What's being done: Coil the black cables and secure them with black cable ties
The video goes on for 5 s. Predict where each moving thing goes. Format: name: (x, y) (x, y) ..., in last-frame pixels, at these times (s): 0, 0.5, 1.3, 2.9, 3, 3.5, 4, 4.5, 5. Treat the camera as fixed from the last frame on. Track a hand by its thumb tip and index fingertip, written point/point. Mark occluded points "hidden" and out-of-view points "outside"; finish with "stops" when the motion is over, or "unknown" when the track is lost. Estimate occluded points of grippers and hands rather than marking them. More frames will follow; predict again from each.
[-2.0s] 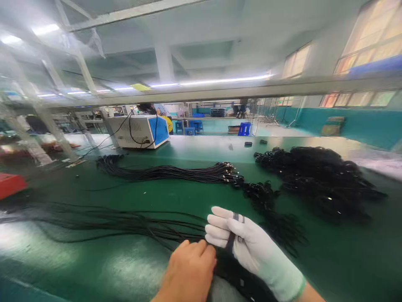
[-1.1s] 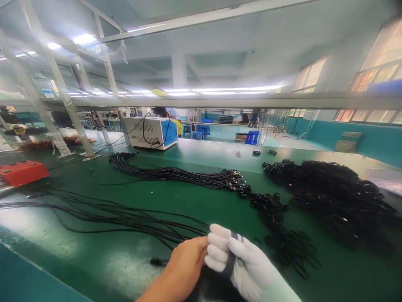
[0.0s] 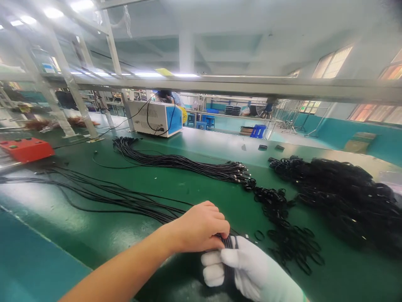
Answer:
black cable: (229, 256) (235, 271) (237, 260) (236, 275) (236, 269) (235, 251) (232, 245) (237, 239) (232, 247)
left hand: (225, 248)/(223, 245) (229, 250)/(232, 245) (222, 260)/(225, 253) (223, 255)/(247, 261) (223, 248)/(244, 257) (225, 236)/(230, 228) (225, 237)/(224, 236) (232, 263)/(228, 261) (218, 234)/(225, 235)
right hand: (223, 256)/(211, 251) (236, 263)/(216, 263) (235, 285)/outside (231, 265)/(219, 239) (222, 263)/(213, 242) (232, 257)/(214, 247) (221, 261)/(214, 262) (231, 230)/(229, 242) (223, 250)/(214, 248)

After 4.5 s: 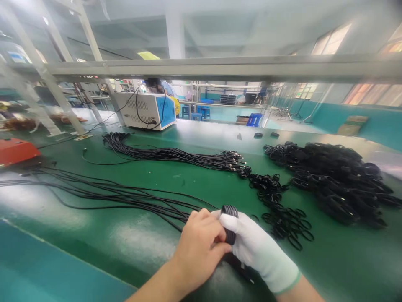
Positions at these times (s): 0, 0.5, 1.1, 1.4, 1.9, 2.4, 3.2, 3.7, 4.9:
black cable: (229, 226) (225, 233) (228, 238) (247, 220) (246, 206) (243, 215) (226, 221) (249, 231) (225, 218)
black cable tie loop: (254, 219) (254, 219) (254, 219) (249, 200) (226, 206) (222, 226) (218, 223) (231, 226) hidden
left hand: (225, 248)/(221, 247) (212, 222)/(218, 223) (242, 212)/(245, 213) (250, 206)/(246, 205) (234, 205)/(226, 214) (206, 238)/(213, 241) (215, 229)/(220, 232) (228, 224)/(219, 215) (214, 206)/(228, 203)
right hand: (223, 217)/(222, 229) (215, 237)/(207, 235) (219, 242)/(206, 243) (243, 230)/(224, 214) (238, 205)/(234, 199) (234, 237)/(228, 215) (220, 232)/(216, 210) (252, 258)/(231, 223) (232, 204)/(216, 220)

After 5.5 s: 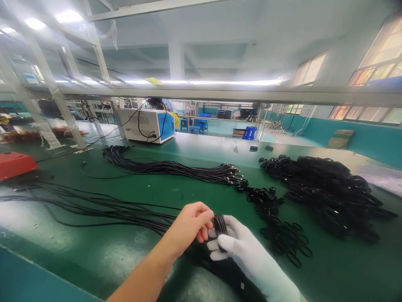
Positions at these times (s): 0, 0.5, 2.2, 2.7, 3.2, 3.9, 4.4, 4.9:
black cable: (220, 229) (220, 235) (282, 194) hidden hidden hidden hidden hidden
black cable: hidden hidden hidden (190, 221) (196, 213) (236, 231) (238, 200) (264, 229)
left hand: (218, 216)/(216, 221) (220, 234)/(217, 238) (200, 208)/(200, 205) (196, 221)/(201, 220) (194, 213)/(197, 214) (231, 222)/(239, 231) (210, 210)/(214, 212) (233, 238)/(234, 242)
right hand: (218, 237)/(214, 222) (219, 243)/(212, 230) (281, 197)/(283, 185) unknown

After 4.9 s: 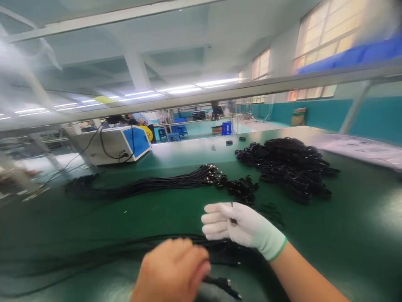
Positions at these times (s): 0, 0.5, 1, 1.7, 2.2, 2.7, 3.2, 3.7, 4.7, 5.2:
black cable: (231, 226) (221, 246) (226, 228) (215, 254) (211, 253) (214, 253) (206, 274) (208, 254) (208, 249) (197, 266)
left hand: (202, 248)/(205, 252) (205, 216)/(207, 227) (199, 259)/(200, 271) (195, 226)/(200, 233) (202, 264)/(196, 271) (188, 237)/(193, 247) (198, 267)/(194, 266) (184, 244)/(191, 251) (192, 265)/(194, 264) (89, 281)/(101, 265)
right hand: (223, 204)/(210, 208) (216, 233)/(199, 235) (222, 201)/(211, 197) (215, 241)/(197, 238) (203, 242)/(195, 237) (213, 237)/(205, 237) (199, 279)/(196, 279) (206, 236)/(198, 235) (203, 234)/(192, 229) (214, 258)/(192, 254)

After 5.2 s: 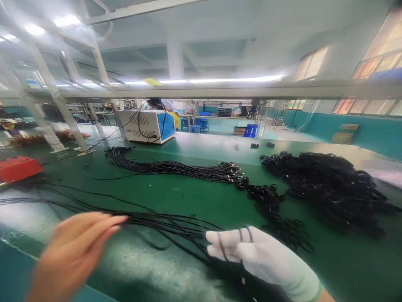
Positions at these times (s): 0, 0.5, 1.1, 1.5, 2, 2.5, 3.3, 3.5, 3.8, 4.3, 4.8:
black cable: (225, 250) (218, 298) (230, 256) (230, 245) (219, 240) (216, 272) (225, 244) (216, 272) (214, 275) (221, 246) (211, 276)
right hand: (245, 248)/(219, 238) outside (236, 238)/(204, 281) (233, 222)/(198, 268) (252, 214)/(232, 210) (216, 239)/(198, 247) (225, 212)/(214, 208) (214, 264)/(205, 268) (215, 276)/(205, 267) (215, 229)/(206, 221) (217, 271)/(209, 261)

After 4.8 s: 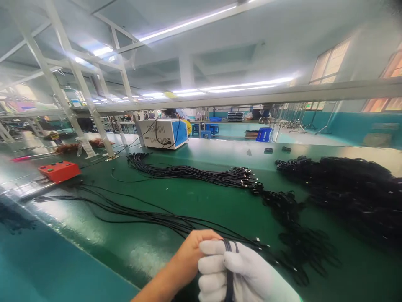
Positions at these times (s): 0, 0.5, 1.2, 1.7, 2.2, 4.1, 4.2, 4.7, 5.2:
black cable: (229, 272) (233, 254) (227, 289) (238, 243) (227, 261) (241, 269) (245, 272) (240, 289) (234, 269)
left hand: (222, 245)/(225, 257) (211, 279)/(214, 294) (218, 258)/(222, 257) (206, 266)/(214, 270) (224, 261)/(212, 260) (228, 259)/(240, 251) (231, 264)/(248, 253) (232, 259)/(250, 267) (225, 248)/(242, 255)
right hand: (236, 264)/(227, 258) (228, 235)/(219, 226) (232, 288)/(224, 274) (236, 223)/(225, 216) (218, 253)/(212, 251) (232, 283)/(215, 277) unknown

